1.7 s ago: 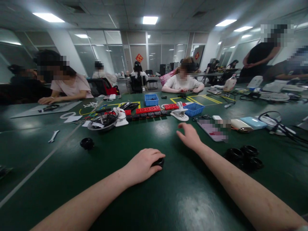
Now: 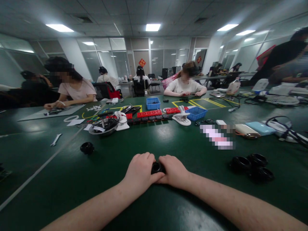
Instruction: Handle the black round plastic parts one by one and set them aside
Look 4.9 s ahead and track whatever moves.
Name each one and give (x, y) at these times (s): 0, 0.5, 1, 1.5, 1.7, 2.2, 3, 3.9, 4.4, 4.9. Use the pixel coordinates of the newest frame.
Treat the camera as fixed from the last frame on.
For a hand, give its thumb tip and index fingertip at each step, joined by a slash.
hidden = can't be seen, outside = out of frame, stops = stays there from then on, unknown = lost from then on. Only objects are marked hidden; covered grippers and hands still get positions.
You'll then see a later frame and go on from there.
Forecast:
black round plastic threaded body: (156, 169) (157, 173) (156, 169) (158, 172) (158, 170) (158, 173) (158, 172) (161, 174) (157, 172) (155, 174)
black plastic ring nut: (157, 167) (158, 171) (157, 166) (158, 169) (158, 168) (158, 171) (158, 170) (161, 172) (157, 169) (157, 170)
left hand: (161, 174)/(154, 166) (154, 175)/(165, 166) (162, 173)/(155, 162) (154, 175)/(164, 166) (159, 176)/(158, 166) (158, 185)/(165, 165) (164, 179)/(154, 168) (159, 180)/(165, 168) (162, 181)/(161, 158) (153, 195)/(159, 160)
right hand: (154, 181)/(161, 168) (161, 181)/(155, 168) (155, 183)/(159, 168) (158, 181)/(156, 170) (156, 182)/(157, 169) (159, 187)/(154, 166) (156, 185)/(161, 172) (160, 186)/(157, 172) (158, 188)/(158, 169) (155, 185)/(151, 161)

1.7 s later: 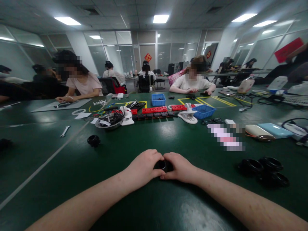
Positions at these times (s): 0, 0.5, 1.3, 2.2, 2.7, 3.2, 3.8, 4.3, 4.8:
black round plastic threaded body: (163, 167) (163, 170) (163, 169) (166, 171) (162, 169) (161, 171) (156, 157) (156, 155) (158, 159)
black plastic ring nut: (164, 165) (164, 168) (163, 167) (166, 169) (163, 166) (162, 167) (173, 147) (171, 153) (170, 156)
left hand: (164, 173)/(164, 163) (163, 182)/(171, 162) (169, 176)/(159, 165) (164, 177)/(170, 166) (167, 178)/(167, 155) (157, 191)/(164, 157) (161, 165)/(159, 155) (160, 163)/(161, 148) (160, 168)/(164, 152)
right hand: (161, 179)/(162, 166) (164, 184)/(159, 163) (161, 182)/(166, 169) (165, 183)/(162, 169) (163, 185)/(163, 166) (161, 181)/(156, 157) (171, 153)/(169, 141) (170, 158)/(173, 155) (168, 164)/(165, 147)

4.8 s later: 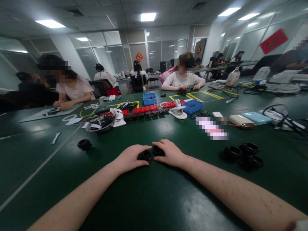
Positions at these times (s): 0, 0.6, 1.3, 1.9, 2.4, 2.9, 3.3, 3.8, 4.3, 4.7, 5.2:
black round plastic threaded body: (145, 155) (149, 158) hidden hidden hidden hidden (97, 142) stops
black plastic ring nut: (158, 151) (157, 153) (156, 153) (156, 153) (155, 153) (154, 152) (154, 150) (157, 149) (161, 149) (159, 145) (133, 135)
left hand: (148, 163)/(152, 148) (148, 168)/(151, 156) (110, 142)/(108, 139) (98, 141)/(97, 138) (100, 141)/(99, 138) (122, 146)/(117, 133) (161, 157)/(155, 136) (155, 150)/(154, 135) (162, 159)/(162, 147) (159, 153)/(157, 142) (132, 136)/(131, 133)
right hand: (156, 159)/(153, 143) (155, 161)/(153, 146) (155, 160)/(152, 146) (156, 159)/(152, 147) (155, 159)/(152, 147) (155, 157)/(151, 146) (155, 156)/(155, 148) (153, 162)/(153, 141) (158, 146)/(157, 135) (160, 141)/(159, 134) (158, 143)/(156, 139)

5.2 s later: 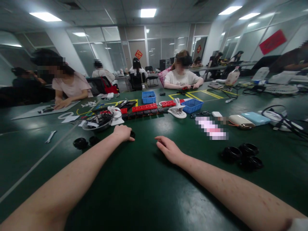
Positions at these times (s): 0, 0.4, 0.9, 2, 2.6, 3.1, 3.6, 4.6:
black plastic ring nut: (131, 134) (118, 137) (103, 126) (88, 134) (92, 139) stops
left hand: (130, 135)/(129, 132) (118, 136)/(117, 133) (107, 131)/(106, 122) (93, 136)/(93, 128) (94, 142)/(97, 134) (95, 141)/(96, 133) (123, 141)/(121, 126) unknown
right hand: (157, 142)/(155, 139) (154, 146)/(153, 145) (153, 149)/(152, 149) unknown

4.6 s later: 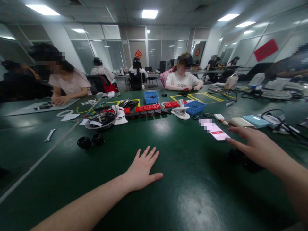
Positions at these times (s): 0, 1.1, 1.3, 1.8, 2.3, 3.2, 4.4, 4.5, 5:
black round plastic fitting with ring: (236, 155) (206, 144) (183, 140) (153, 150) (150, 160) (151, 158) (148, 161) (148, 161) (154, 158)
right hand: (226, 138)/(228, 131) (204, 147)/(205, 146) (181, 144)/(182, 143) (151, 154)/(153, 152) (152, 166)/(147, 155) (152, 162)/(147, 155) (158, 166)/(150, 166) (158, 169)/(152, 169) (146, 167)/(148, 149)

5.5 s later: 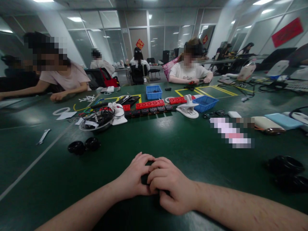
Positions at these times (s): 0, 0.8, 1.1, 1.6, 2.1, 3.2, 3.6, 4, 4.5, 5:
black round plastic fitting with ring: (149, 178) (155, 179) (150, 184) (157, 179) (152, 185) (152, 187) (157, 181) (153, 190) (160, 188) (156, 182)
left hand: (157, 193)/(160, 176) (156, 192)/(160, 175) (157, 193)/(160, 180) (157, 194)/(160, 176) (154, 193)/(160, 180) (155, 196)/(159, 185) (165, 204)/(156, 173) (155, 200)/(162, 184) (151, 206)/(161, 170) (159, 190)/(158, 176)
right hand: (163, 196)/(156, 198) (153, 191)/(152, 179) (161, 199)/(155, 203) (148, 196)/(154, 174) (158, 196)/(149, 191) (162, 200)/(154, 203) (147, 197)/(155, 178) (160, 201)/(152, 199) (169, 198)/(155, 172) (154, 196)/(159, 178)

